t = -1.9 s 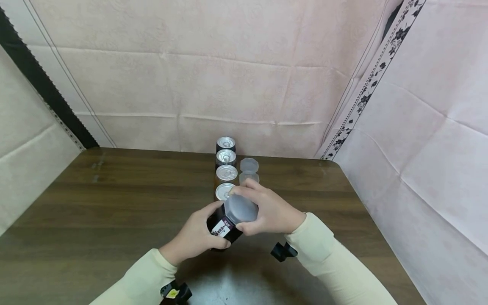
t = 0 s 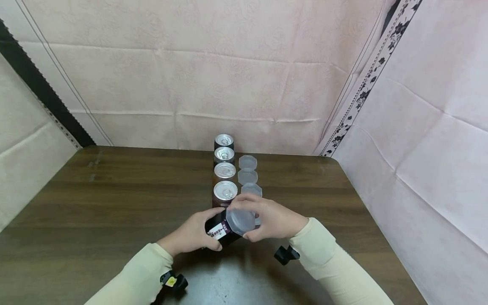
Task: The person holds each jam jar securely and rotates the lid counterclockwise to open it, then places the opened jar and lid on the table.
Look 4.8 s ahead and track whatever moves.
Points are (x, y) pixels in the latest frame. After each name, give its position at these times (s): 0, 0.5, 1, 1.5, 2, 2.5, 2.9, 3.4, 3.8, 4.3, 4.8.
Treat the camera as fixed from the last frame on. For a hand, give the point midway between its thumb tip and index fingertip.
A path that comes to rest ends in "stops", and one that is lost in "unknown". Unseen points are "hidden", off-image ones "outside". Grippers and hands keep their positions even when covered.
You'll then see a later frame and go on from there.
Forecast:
translucent octagonal plastic lid: (241, 219) (242, 219) (244, 215) (245, 213) (245, 213) (246, 215) (246, 216) (247, 218) (249, 217) (255, 216) (259, 217)
right hand: (233, 225) (238, 219) (240, 206) (236, 206) (234, 214) (234, 217) (235, 217) (237, 220) (238, 219) (244, 219) (250, 219)

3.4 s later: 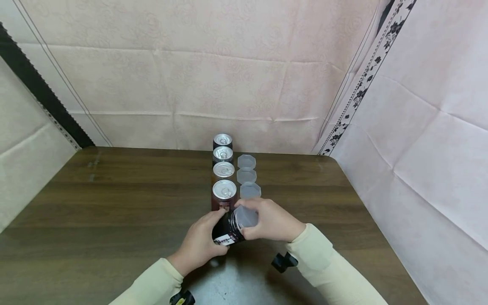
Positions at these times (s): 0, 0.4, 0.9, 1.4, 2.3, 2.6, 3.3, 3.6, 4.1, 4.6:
translucent octagonal plastic lid: (246, 216) (248, 215) (254, 214) (258, 215) (261, 221) (262, 223) (264, 225) (262, 229) (258, 234) (257, 234)
right hand: (236, 218) (237, 217) (243, 217) (249, 217) (254, 223) (255, 223) (258, 221) (258, 225) (256, 229) (256, 230)

